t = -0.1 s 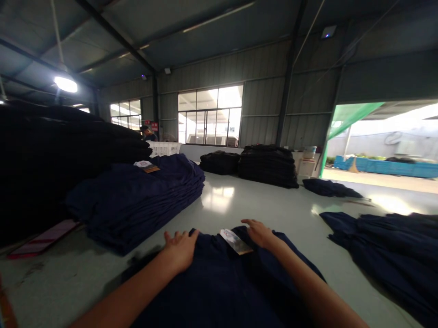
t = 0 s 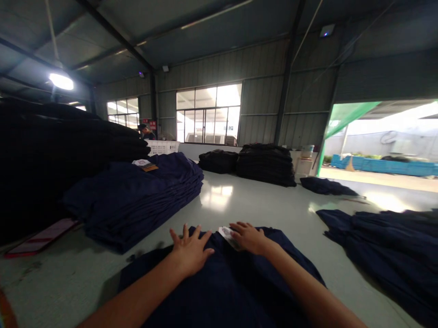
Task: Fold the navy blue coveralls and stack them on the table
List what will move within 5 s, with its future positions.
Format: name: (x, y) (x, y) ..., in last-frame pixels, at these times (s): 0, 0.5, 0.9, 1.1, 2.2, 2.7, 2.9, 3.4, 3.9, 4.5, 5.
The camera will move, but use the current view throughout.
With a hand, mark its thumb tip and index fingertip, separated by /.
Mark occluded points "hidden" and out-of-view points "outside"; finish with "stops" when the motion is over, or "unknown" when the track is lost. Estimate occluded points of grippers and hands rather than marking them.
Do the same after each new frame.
navy blue coveralls: (220, 281) (212, 285) (188, 281) (173, 280) (164, 274) (162, 278) (163, 279) (151, 279) (143, 275) (223, 228) (223, 228)
left hand: (209, 251)/(209, 233) (203, 269)/(194, 248) (183, 257)/(171, 242) (174, 250)/(169, 235) unknown

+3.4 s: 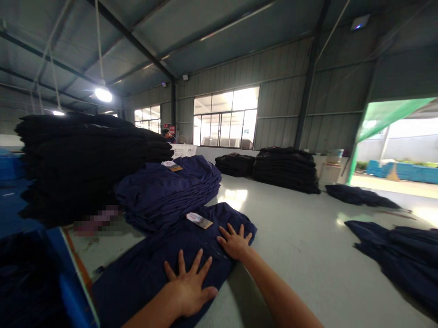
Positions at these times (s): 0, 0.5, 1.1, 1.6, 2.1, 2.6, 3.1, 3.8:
navy blue coveralls: (178, 264) (172, 260) (242, 227) stops
left hand: (217, 288)/(211, 258) (247, 280)/(247, 253) (352, 319)/(351, 290) outside outside outside (436, 316)/outside (284, 269)/(286, 264)
right hand: (218, 236)/(220, 228) (245, 252)/(243, 239) outside/(381, 305) outside outside outside outside (422, 319)/(424, 324)

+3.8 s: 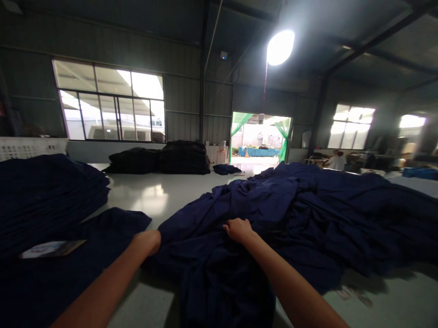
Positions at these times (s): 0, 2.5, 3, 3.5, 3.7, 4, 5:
navy blue coveralls: (212, 246) (195, 229) (196, 232) (189, 239) (187, 238) (185, 236) (184, 240)
left hand: (165, 244)/(169, 238) (165, 213)/(165, 197) (180, 219)/(182, 214) (169, 226)/(169, 220) (165, 222)/(162, 213) (153, 218)/(155, 216) (163, 216)/(171, 217)
right hand: (225, 226)/(228, 227) (210, 210)/(210, 195) (202, 216)/(206, 209) (198, 220)/(202, 212) (192, 226)/(195, 215) (193, 224)/(197, 215) (191, 220)/(192, 212)

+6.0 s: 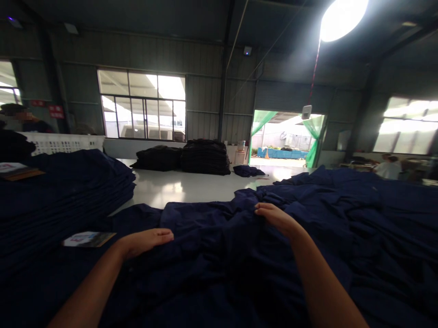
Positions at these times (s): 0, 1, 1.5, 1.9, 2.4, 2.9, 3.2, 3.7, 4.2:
navy blue coveralls: (219, 251) (215, 248) (220, 252) (212, 264) (202, 263) (207, 270) (207, 264) (207, 266) (219, 260)
left hand: (173, 242)/(172, 248) (152, 244)/(158, 235) (171, 265)/(161, 255) (129, 316)/(162, 260) (119, 327)/(133, 326) (191, 282)/(189, 255) (189, 272)/(187, 246) (182, 265)/(185, 245) (218, 287)/(219, 255)
right hand: (252, 212)/(257, 217) (265, 216)/(258, 209) (270, 214)/(263, 212) (229, 224)/(225, 227) (167, 235)/(167, 235) (213, 267)/(219, 252) (214, 264)/(218, 242) (220, 255)/(222, 239) (237, 255)/(235, 240)

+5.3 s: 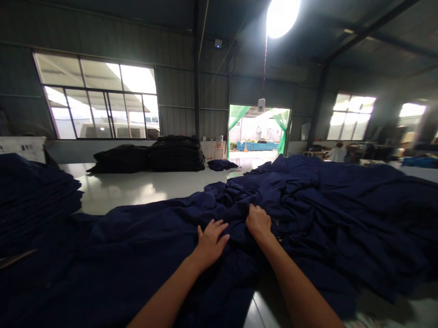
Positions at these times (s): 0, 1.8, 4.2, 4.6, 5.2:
navy blue coveralls: (181, 255) (168, 258) (159, 264) (163, 262) (163, 261)
right hand: (251, 213)/(250, 206) (212, 236)/(206, 231) (181, 274)/(175, 254) (182, 284)/(186, 255) (185, 270)/(183, 251)

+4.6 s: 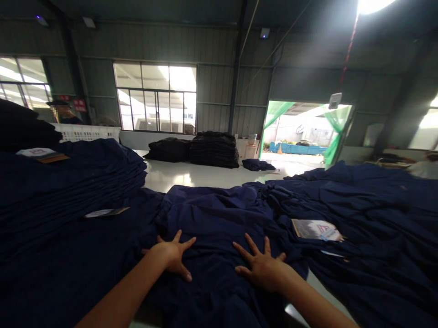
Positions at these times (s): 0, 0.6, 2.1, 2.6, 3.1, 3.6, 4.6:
navy blue coveralls: (216, 244) (217, 244) (221, 239) (220, 234) stops
left hand: (188, 285)/(195, 239) (195, 272)/(204, 235) (196, 257)/(204, 236) (184, 213)/(182, 215) (172, 227)/(184, 220) (182, 218)/(189, 212) (189, 233)/(200, 234)
right hand: (235, 268)/(235, 244) (238, 258)/(232, 240) (249, 230)/(248, 231) (259, 221)/(256, 217) (270, 237)/(255, 227) (268, 227)/(261, 223) (267, 248)/(255, 240)

